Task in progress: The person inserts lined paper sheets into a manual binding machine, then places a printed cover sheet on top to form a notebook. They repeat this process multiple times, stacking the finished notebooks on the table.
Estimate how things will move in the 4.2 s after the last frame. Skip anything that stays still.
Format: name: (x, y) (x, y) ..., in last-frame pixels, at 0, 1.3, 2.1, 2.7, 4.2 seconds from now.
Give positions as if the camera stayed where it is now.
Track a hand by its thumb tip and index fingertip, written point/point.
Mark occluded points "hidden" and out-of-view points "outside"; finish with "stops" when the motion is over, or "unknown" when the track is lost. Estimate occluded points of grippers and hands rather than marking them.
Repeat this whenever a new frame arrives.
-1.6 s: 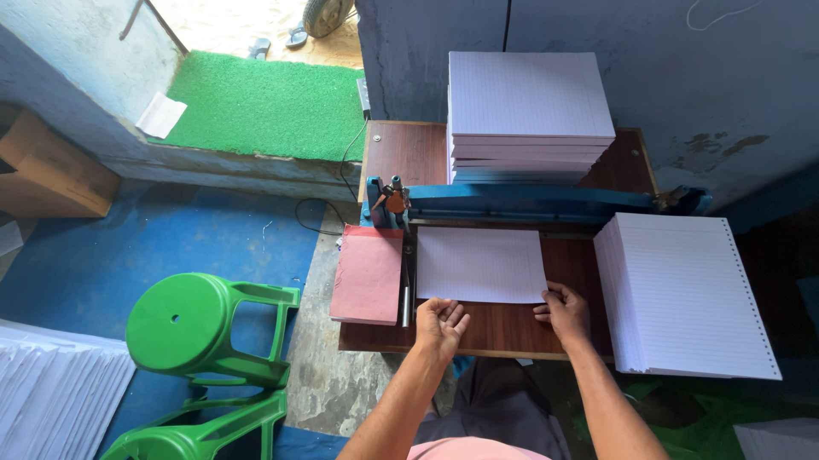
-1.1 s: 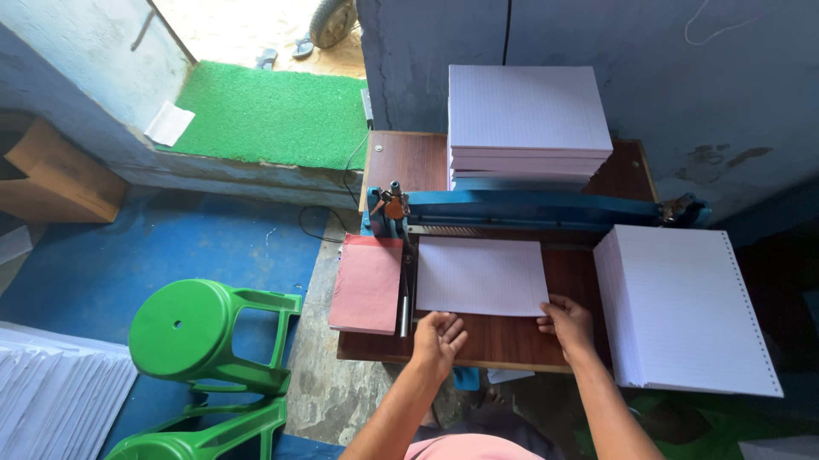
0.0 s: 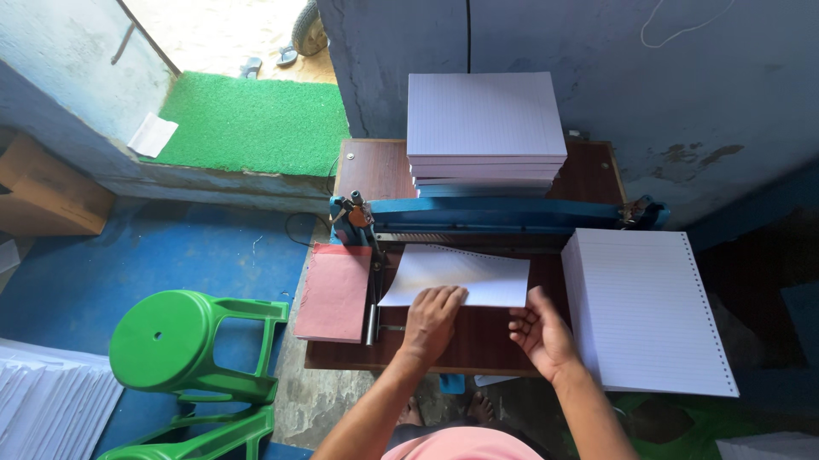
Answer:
bunch of lined paper sheets: (458, 276) (635, 307) (654, 314) (655, 314) (635, 312)
left hand: (449, 303)/(461, 289) (573, 294)/(569, 293) (571, 307)/(573, 310) (576, 317)/(569, 308) (481, 231)/(471, 224)
right hand: (538, 295)/(522, 305) (685, 317)/(682, 312) (690, 325)/(692, 315) (693, 324)/(694, 316) (501, 160)/(503, 147)

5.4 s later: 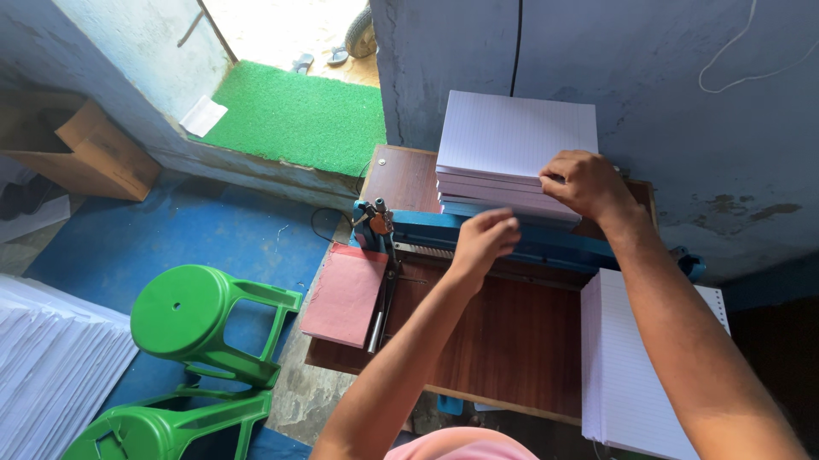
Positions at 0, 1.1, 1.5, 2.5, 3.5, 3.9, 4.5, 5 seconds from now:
bunch of lined paper sheets: (518, 135) (518, 138) (517, 149) (479, 296) stops
left hand: (513, 220)/(511, 211) (492, 166)/(499, 171) (485, 184)/(493, 193) (449, 332)/(452, 341) (452, 317)/(457, 324) (452, 316)/(456, 322) (450, 318)/(445, 326) (450, 321)/(449, 327)
right hand: (543, 176)/(547, 176) (570, 189)/(569, 193) (566, 198)/(551, 203) (518, 344)/(513, 347) (534, 331)/(540, 323) stops

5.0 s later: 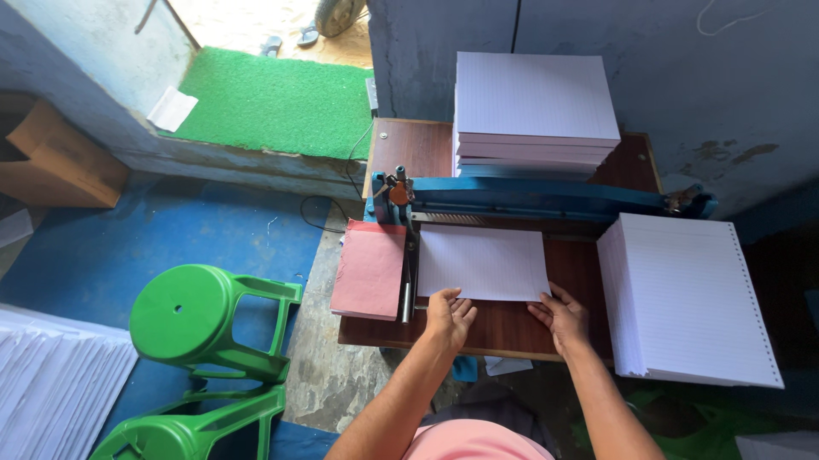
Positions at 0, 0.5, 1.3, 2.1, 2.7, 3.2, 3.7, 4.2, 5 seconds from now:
bunch of lined paper sheets: (482, 262) (484, 264) (483, 265) (483, 265) (483, 275) (496, 261) (545, 223) (614, 271) (677, 309)
left hand: (457, 291)/(454, 298) (457, 293)/(458, 295) (454, 293)/(454, 300) (454, 306)/(460, 305) (475, 322)/(490, 298) (477, 279)/(491, 266) (492, 229)/(498, 221) (559, 267)/(556, 260) (615, 303)/(597, 280)
right hand: (541, 292)/(543, 280) (542, 292)/(543, 280) (541, 296)/(542, 283) (540, 295)/(543, 284) (544, 316)/(544, 308) (574, 287)/(550, 290) (574, 252)/(561, 241) (660, 287)/(655, 278) (709, 319)/(724, 306)

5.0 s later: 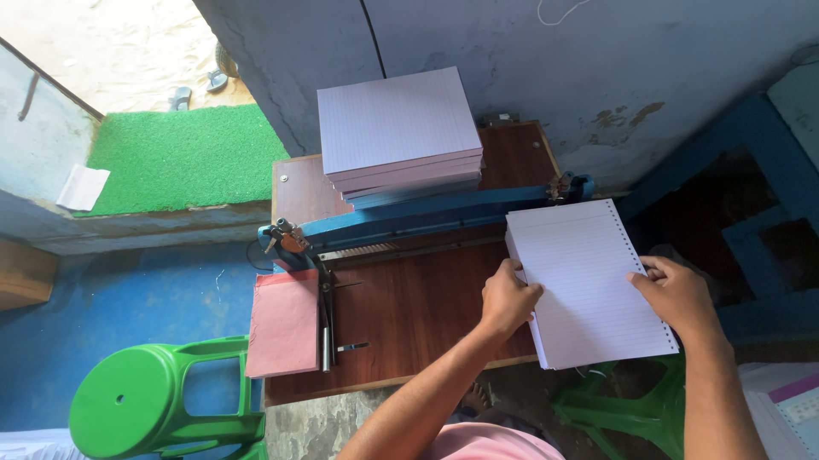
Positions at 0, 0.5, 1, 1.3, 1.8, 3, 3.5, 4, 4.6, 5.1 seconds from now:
left hand: (538, 287)/(521, 267) (536, 288)/(524, 271) (546, 292)/(521, 265) (572, 303)/(546, 289) (594, 313)/(543, 304) (345, 200)/(334, 181) (335, 185)/(334, 153) (327, 174)/(326, 140) (340, 158)/(334, 136) (354, 143)/(361, 146)
right hand: (631, 279)/(643, 262) (630, 275)/(645, 260) (630, 273)/(643, 259) (629, 258)/(655, 252) (634, 259)/(640, 265) (440, 165)/(436, 132) (444, 170)/(439, 138) (441, 175)/(439, 139) stops

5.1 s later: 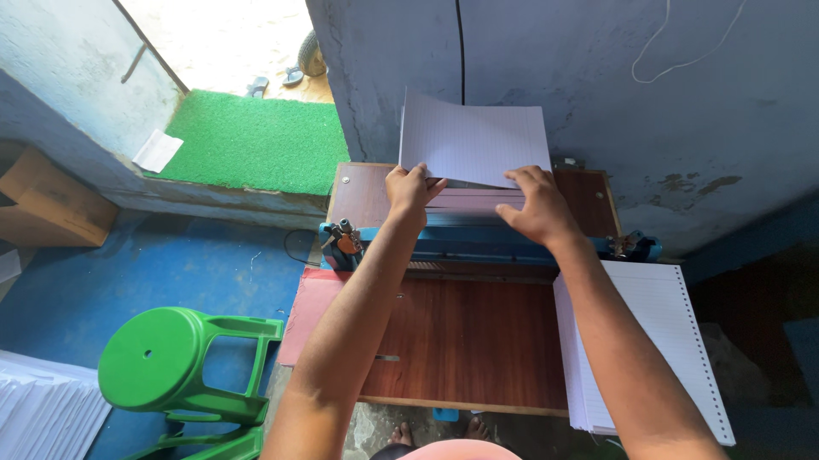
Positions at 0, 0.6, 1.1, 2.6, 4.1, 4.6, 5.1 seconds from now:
bunch of lined sheets with printed cover: (473, 143) (464, 211) (458, 308) (448, 303) (450, 301) stops
left hand: (422, 162)/(428, 167) (403, 248)/(408, 250) (403, 345)/(409, 348) (404, 323)/(409, 323) (420, 337)/(418, 333) stops
right hand: (500, 207)/(509, 174) (538, 263)/(533, 260) (527, 356)/(525, 350) (507, 329)/(509, 320) (494, 328)/(514, 310) (499, 326)/(514, 308) (502, 327)/(518, 309)

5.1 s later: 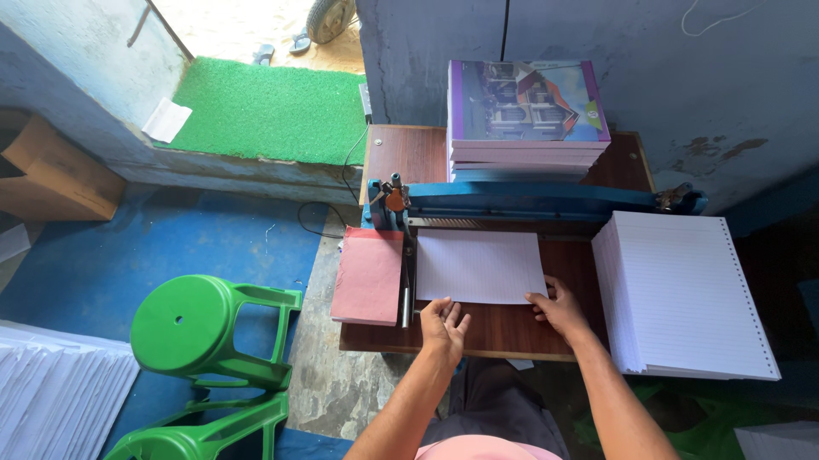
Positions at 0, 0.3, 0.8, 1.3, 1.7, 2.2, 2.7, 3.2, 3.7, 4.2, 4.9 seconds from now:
bunch of lined sheets with printed cover: (480, 266) (479, 268) (476, 269) (476, 268) (475, 278) (478, 276) (521, 247) (623, 296) (650, 307) stops
left hand: (446, 300)/(443, 299) (446, 304)/(443, 303) (442, 304)/(442, 301) (441, 312)/(441, 307) (482, 332)/(486, 308) (468, 298)/(486, 282) (481, 242)/(486, 235) (574, 283)/(569, 280) (612, 289)/(594, 285) (617, 290)/(594, 277) (640, 305)/(605, 294)
right hand: (525, 292)/(538, 275) (526, 295)/(539, 278) (530, 293)/(538, 277) (534, 288)/(533, 284) (532, 309)/(531, 304) (553, 296)/(540, 298) (573, 269)/(564, 258) (671, 311)/(673, 302) (696, 320)/(711, 305) (695, 320)/(711, 307) (735, 290)/(677, 305)

